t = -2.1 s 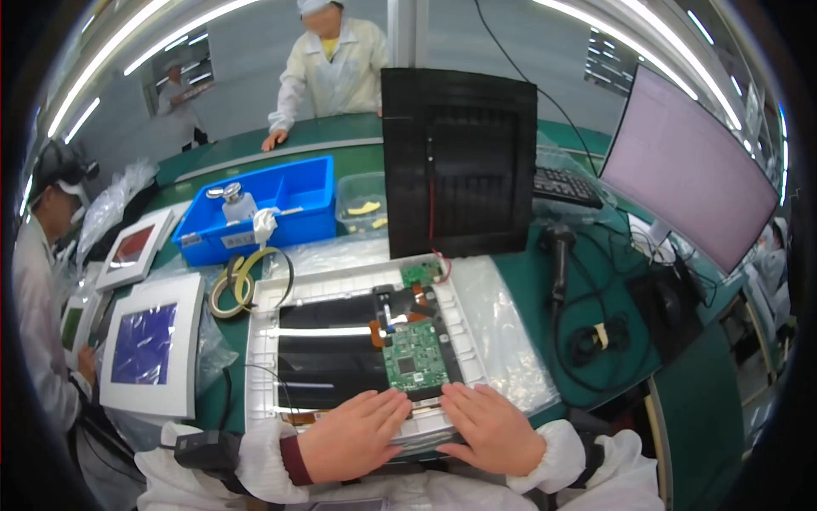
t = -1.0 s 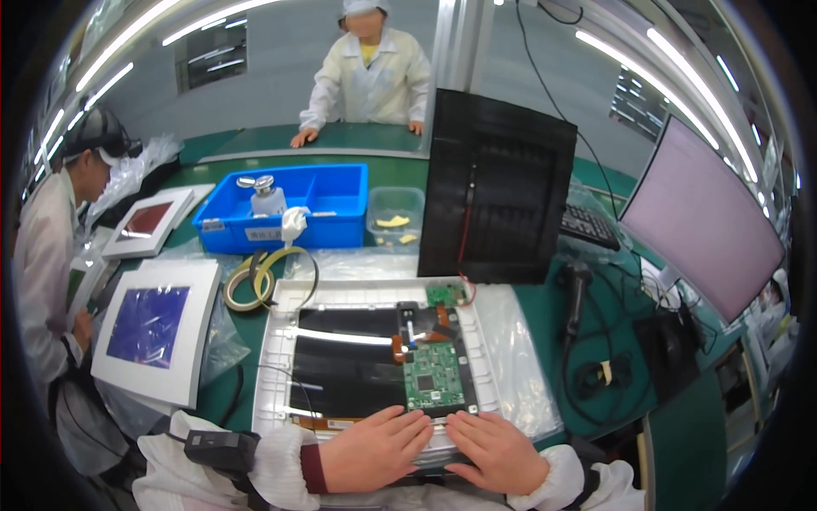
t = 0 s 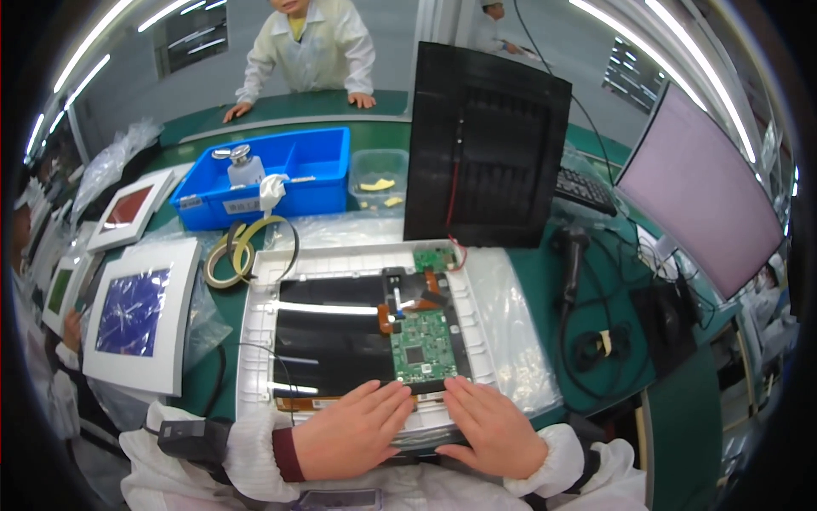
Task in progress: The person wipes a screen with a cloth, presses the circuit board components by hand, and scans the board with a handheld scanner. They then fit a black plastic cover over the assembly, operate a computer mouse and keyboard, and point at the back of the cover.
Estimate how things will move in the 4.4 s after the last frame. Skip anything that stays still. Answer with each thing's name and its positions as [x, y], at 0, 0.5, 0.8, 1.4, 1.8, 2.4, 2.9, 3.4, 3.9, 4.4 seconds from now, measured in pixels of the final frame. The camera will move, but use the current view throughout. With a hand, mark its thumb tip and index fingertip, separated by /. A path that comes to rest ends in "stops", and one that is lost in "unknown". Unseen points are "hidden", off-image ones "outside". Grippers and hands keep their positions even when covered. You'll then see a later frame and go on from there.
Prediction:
white wiping cloth: [271, 192] [271, 192] [271, 192] [271, 192] [273, 196] [253, 155] [220, 139] [223, 192] [228, 199] [159, 207]
left hand: [398, 453]/[410, 404] [390, 445]/[400, 398] [395, 450]/[413, 406] [129, 152]/[128, 138] [272, 203]/[267, 178] [246, 137]/[253, 139] [223, 142]/[222, 135] [233, 167]/[242, 165] [235, 169]/[244, 164] [162, 175]/[171, 162]
right hand: [437, 450]/[448, 396] [466, 439]/[480, 393] [447, 447]/[453, 403] [578, 228]/[584, 207] [425, 337]/[426, 315] [431, 345]/[429, 329] [432, 346]/[432, 334] [433, 347]/[432, 334] [433, 345]/[433, 332] [391, 384]/[390, 368]

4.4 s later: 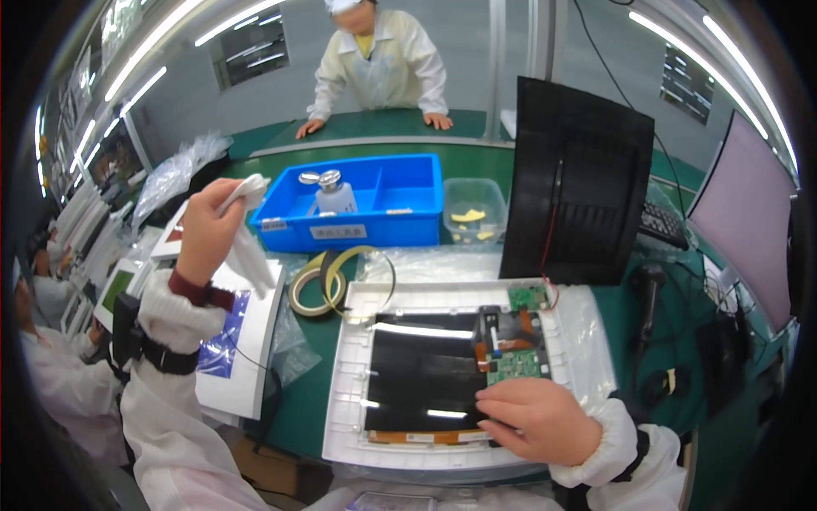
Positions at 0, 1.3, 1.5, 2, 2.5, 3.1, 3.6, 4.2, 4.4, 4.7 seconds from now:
white wiping cloth: [249, 236] [380, 322] [380, 375] [385, 323] [379, 325] [344, 378] [383, 339] [400, 373] [394, 324] [355, 385]
left hand: [249, 201]/[258, 187] [364, 345]/[375, 333] [359, 395]/[377, 379] [369, 344]/[385, 327] [359, 341]/[375, 329] [349, 431]/[373, 420] [370, 371]/[381, 343] [377, 406]/[398, 370] [384, 358]/[394, 321] [360, 435]/[393, 422]
right hand: [488, 424]/[488, 409] [425, 472]/[417, 458] [422, 472]/[416, 457] [425, 474]/[421, 463] [426, 473]/[423, 462] [425, 473]/[419, 458] [426, 477]/[421, 464] stops

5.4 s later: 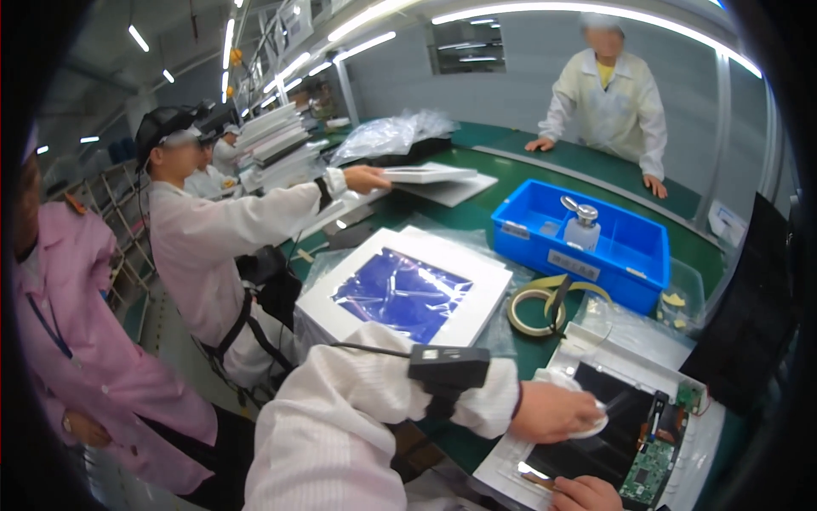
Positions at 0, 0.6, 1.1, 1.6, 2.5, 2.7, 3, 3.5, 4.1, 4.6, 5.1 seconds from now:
white wiping cloth: [577, 399] [606, 407] [553, 413] [548, 429] [568, 420] [561, 438] [585, 431] [610, 437] [628, 404] [585, 428] [624, 428]
left hand: [561, 440]/[588, 426] [579, 424]/[608, 406] [534, 462]/[560, 465] [524, 486]/[541, 486] [555, 471]/[578, 464] [550, 501]/[566, 495] [576, 482]/[604, 476] [587, 450]/[614, 434] [612, 411]/[617, 406] [582, 488]/[591, 481] [601, 440]/[618, 433]
right hand: [558, 507]/[558, 497] outside/[548, 503] outside/[556, 506] outside outside outside outside stops

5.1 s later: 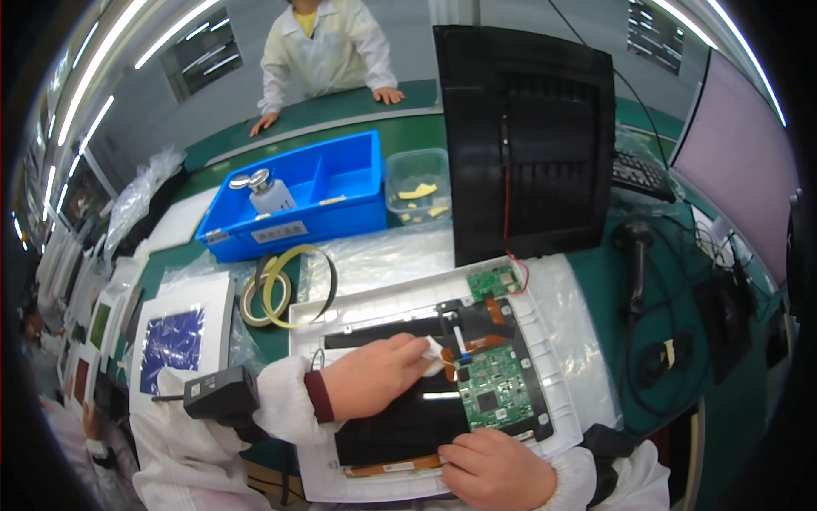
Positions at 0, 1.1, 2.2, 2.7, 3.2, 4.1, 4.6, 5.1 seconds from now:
white wiping cloth: [430, 355] [325, 336] [366, 377] [310, 327] [371, 392] [294, 233] [326, 229] [326, 229]
left hand: [410, 382]/[428, 363] [311, 360]/[316, 355] [350, 418]/[359, 405] [299, 354]/[299, 355] [427, 450]/[430, 438] [286, 231]/[298, 222] [294, 188]/[292, 175] unknown
right hand: [458, 485]/[459, 475] [454, 477]/[455, 470] [454, 478]/[457, 470] [453, 478]/[456, 471] [455, 478]/[456, 471] [453, 474]/[453, 465] [456, 475]/[454, 465] outside

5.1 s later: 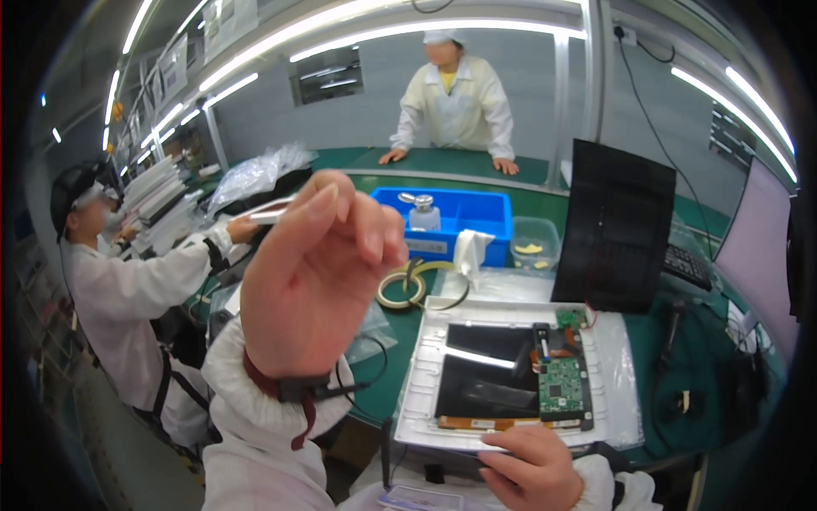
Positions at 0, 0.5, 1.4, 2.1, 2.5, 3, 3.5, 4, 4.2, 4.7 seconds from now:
thin yellow and black tape ring: [438, 285] [438, 285] [438, 285] [438, 285] [438, 285] [438, 285] [392, 269] stops
left hand: [314, 190]/[337, 215] [377, 284]/[384, 310] [386, 378]/[390, 389] [417, 459]/[404, 424] [407, 428]/[398, 398] [426, 315]/[430, 296] [379, 267]/[375, 266] [412, 346]/[407, 346] [449, 434]/[448, 423] unknown
right hand: [488, 466]/[491, 453] [491, 412]/[480, 419] [397, 497]/[416, 488] [566, 466]/[586, 451] [572, 460]/[593, 448] [572, 459]/[591, 448] [582, 450]/[592, 449] [574, 461]/[589, 449] [578, 459]/[593, 446] [690, 387]/[693, 379]

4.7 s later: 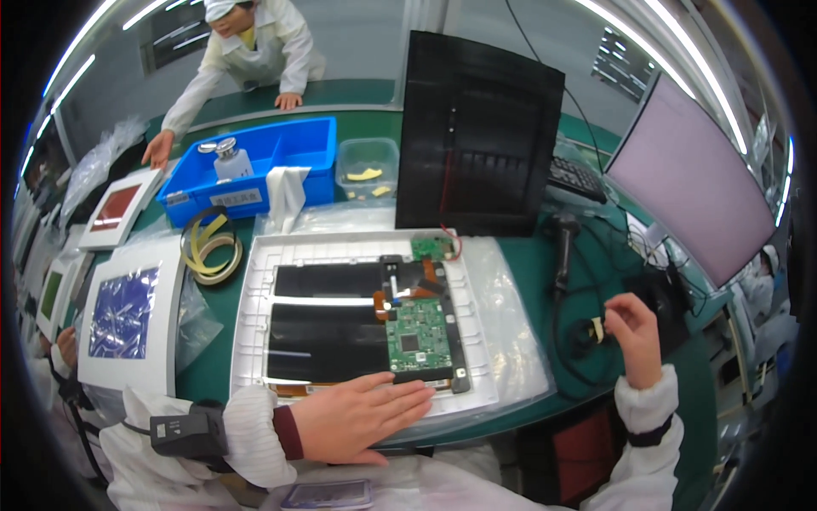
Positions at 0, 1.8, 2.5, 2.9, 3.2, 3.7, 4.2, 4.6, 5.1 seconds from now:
right hand: [606, 318]/[607, 310] [334, 496]/[345, 486] [343, 498]/[340, 481] [418, 491]/[417, 481] [340, 493]/[349, 480] [346, 476]/[351, 466] outside/[371, 508] outside/[435, 505] [572, 256]/[571, 258]

